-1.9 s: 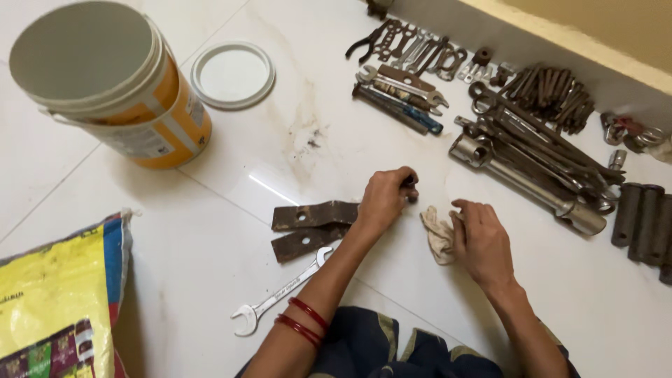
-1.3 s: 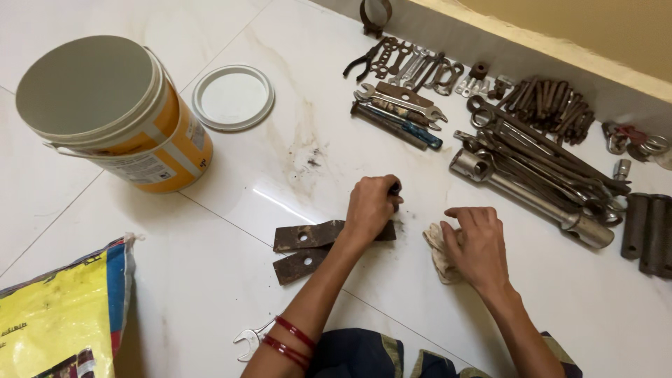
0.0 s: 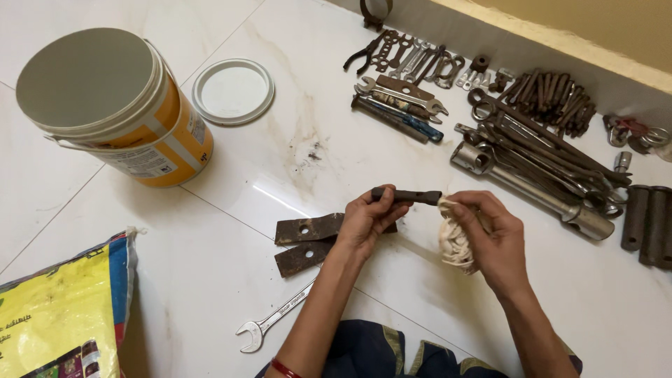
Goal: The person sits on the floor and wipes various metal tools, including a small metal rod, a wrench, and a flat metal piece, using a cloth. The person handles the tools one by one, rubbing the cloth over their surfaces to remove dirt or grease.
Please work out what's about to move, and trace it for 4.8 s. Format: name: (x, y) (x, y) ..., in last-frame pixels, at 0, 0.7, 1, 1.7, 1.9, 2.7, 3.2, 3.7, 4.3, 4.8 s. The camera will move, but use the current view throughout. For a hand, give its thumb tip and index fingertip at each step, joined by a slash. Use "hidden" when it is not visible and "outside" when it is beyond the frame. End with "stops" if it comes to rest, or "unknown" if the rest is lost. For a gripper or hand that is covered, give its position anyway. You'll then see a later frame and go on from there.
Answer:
dark tubular socket spanner: (407, 196) (414, 198) (419, 196) (422, 195) (424, 193) (423, 191) (433, 194) (429, 196) (420, 196) (425, 188)
cream cloth rag: (456, 237) (469, 236) (467, 240) (481, 250) (485, 255) (472, 230) (487, 253) (459, 249) (445, 239) (449, 241)
left hand: (390, 190)/(396, 190) (398, 192)/(401, 190) (403, 189)/(404, 186) (410, 189)/(410, 180) (409, 187)/(411, 177) (403, 181)/(408, 180) (420, 193)/(421, 179) (415, 182)/(417, 182) (411, 177)/(410, 188) (409, 176)/(423, 174)
right hand: (456, 207)/(451, 200) (461, 209)/(468, 193) (467, 203)/(466, 201) (468, 213)/(465, 209) (476, 209)/(466, 206) (470, 215)/(476, 197) (484, 206)/(478, 211) (472, 217)/(477, 219) (455, 229)/(461, 229) (460, 218)/(461, 200)

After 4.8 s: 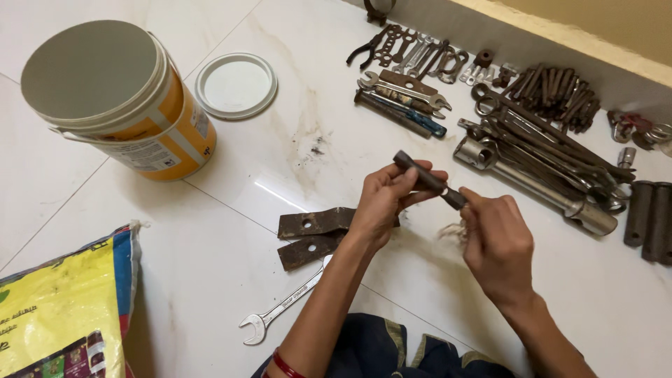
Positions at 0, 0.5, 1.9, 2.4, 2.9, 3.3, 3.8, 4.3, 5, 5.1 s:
dark tubular socket spanner: (429, 181) (424, 181) (419, 185) (422, 185) (429, 183) (417, 169) (427, 192) (409, 181) (405, 175) (405, 175)
cream cloth rag: (454, 233) (455, 256) (448, 260) (430, 259) (449, 247) (493, 256) (492, 254) (490, 254) (497, 252) (481, 247)
left hand: (414, 168)/(428, 167) (425, 173)/(433, 174) (432, 183)/(432, 185) (436, 183)/(434, 193) (438, 185)/(437, 193) (423, 177)/(419, 175) (423, 202)/(420, 197) (409, 191)/(401, 188) (410, 178)/(418, 178) (410, 179)/(416, 179)
right hand: (464, 211)/(466, 193) (461, 211)/(450, 207) (453, 214)/(437, 220) (447, 218)/(444, 211) (460, 216)/(443, 222) (491, 223)/(468, 223) (495, 230)/(474, 226) (497, 221)/(477, 226) (497, 214)/(479, 212) (497, 217)/(496, 204)

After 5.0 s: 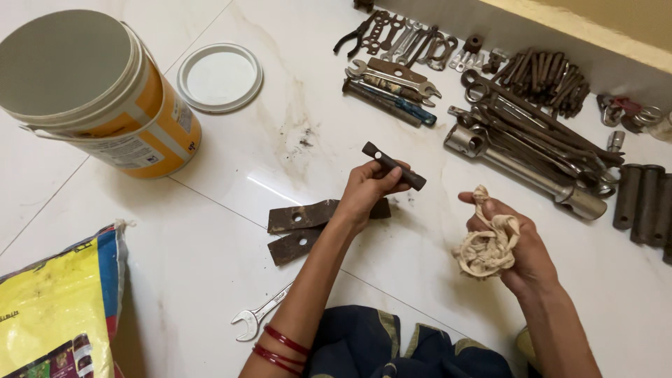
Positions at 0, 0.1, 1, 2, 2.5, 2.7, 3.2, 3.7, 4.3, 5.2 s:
dark tubular socket spanner: (394, 166) (394, 166) (416, 182) (430, 198) (429, 202) (430, 194) (420, 194) (428, 196) (422, 190) (420, 190)
cream cloth rag: (487, 242) (471, 237) (483, 233) (468, 222) (475, 227) (474, 236) (463, 217) (473, 210) (470, 245) (452, 238)
left hand: (399, 169)/(407, 169) (399, 170)/(405, 169) (407, 191)/(420, 180) (408, 207)/(433, 192) (415, 206)/(432, 197) (404, 204)/(431, 186) (407, 196)/(419, 193) (417, 199)/(430, 199) (400, 188)/(425, 181) (419, 195)/(428, 188)
right hand: (487, 204)/(469, 201) (487, 206)/(485, 193) (497, 206)/(497, 201) (472, 200)/(471, 192) (469, 213)/(474, 203) (472, 200)/(474, 196) (462, 206)/(462, 191) (472, 201)/(481, 182) (466, 206)/(461, 203) (455, 211)/(457, 201)

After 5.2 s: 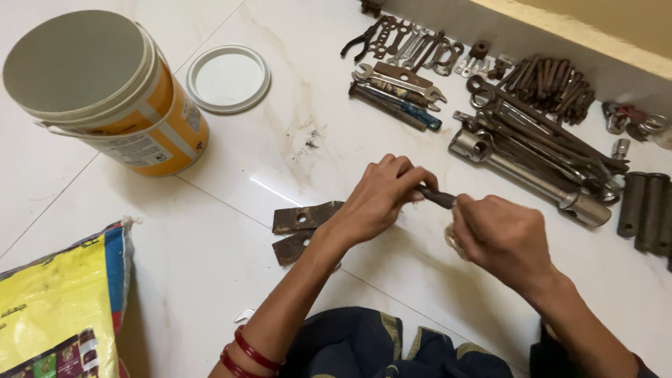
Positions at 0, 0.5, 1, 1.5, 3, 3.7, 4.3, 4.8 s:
dark tubular socket spanner: (423, 190) (418, 176) (422, 193) (414, 184) (406, 179) (415, 191) (425, 196) (405, 183)
cream cloth rag: (455, 237) (487, 249) (442, 227) (457, 247) (474, 249) (445, 244) (442, 220) (479, 255)
left hand: (422, 195)/(431, 188) (432, 190)/(438, 194) (425, 196)/(435, 189) (420, 191)/(431, 185) (418, 191)/(424, 184) (430, 205)/(433, 193) (431, 190)/(424, 202) (419, 198)/(417, 195)
right hand: (457, 211)/(460, 202) (453, 208)/(446, 209) (447, 209)/(453, 197) (455, 207)/(445, 201) (455, 205)/(444, 214) (449, 209)/(450, 205) (448, 201)/(454, 192) (450, 209)/(443, 214)

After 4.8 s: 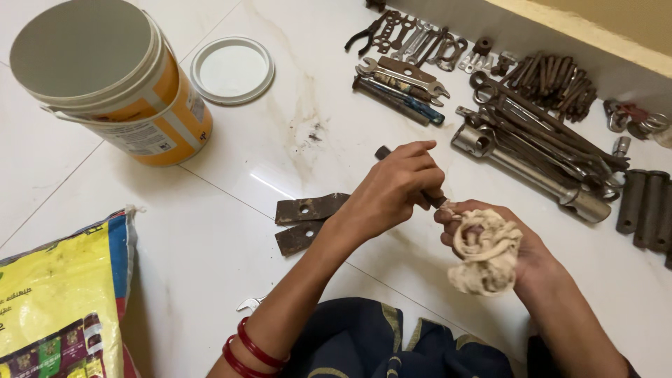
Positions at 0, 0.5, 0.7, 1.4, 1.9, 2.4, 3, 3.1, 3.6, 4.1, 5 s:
dark tubular socket spanner: (412, 177) (405, 159) (453, 189) (411, 161) (426, 173) (439, 168) (412, 150) (412, 153) (424, 105) (424, 96) (401, 93)
cream cloth rag: (484, 251) (498, 254) (513, 254) (499, 249) (466, 203) (458, 173) (473, 208) stops
silver open-ended wrench: (251, 305) (251, 305) (251, 305) (251, 305) (251, 305) (251, 305) (251, 305) (251, 305) (251, 305) (251, 305) (285, 292)
left hand: (425, 193)/(424, 189) (419, 168)/(428, 171) (444, 218)/(437, 218) (431, 173)/(433, 171) (419, 157)/(414, 144) (428, 154)/(427, 139) (395, 133)/(389, 129) (395, 131)/(388, 129) (373, 135)/(361, 131) (350, 154)/(344, 148) (294, 222)/(294, 216)
right hand: (456, 204)/(448, 210) (492, 210)/(478, 212) (512, 212)/(499, 214) (507, 210)/(494, 211) (479, 170)/(474, 165) (477, 177)/(479, 164) (443, 174)/(442, 164) (422, 176)/(424, 164) (418, 108)/(429, 97) (420, 101)/(431, 79) (349, 273)/(343, 263)

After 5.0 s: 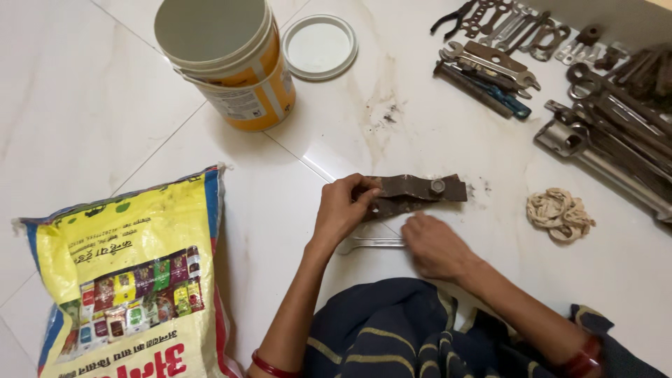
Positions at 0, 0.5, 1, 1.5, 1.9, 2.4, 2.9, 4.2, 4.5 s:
cream cloth rag: (558, 214) (558, 214) (506, 216) (590, 234) (589, 218) (592, 213) (554, 223) (529, 220) (598, 219)
silver open-ended wrench: (382, 243) (512, 224) (486, 153) (541, 221) (551, 229) (558, 225) (564, 227) (589, 222) (574, 224)
left hand: (376, 188)/(375, 183) (485, 207)/(473, 212) (427, 158)/(434, 173) (496, 216)/(496, 221) (502, 237)/(509, 234) (505, 234)/(505, 230) (510, 236)/(509, 231) (507, 223)/(502, 216) (505, 223)/(500, 216)
right hand: (416, 247)/(412, 237) (543, 244)/(545, 234) (507, 220)/(514, 202) (604, 227)/(611, 212) (588, 220)/(585, 212) (600, 220)/(599, 215) (568, 241)/(562, 220) (527, 236)/(532, 219) (591, 222)/(597, 209)

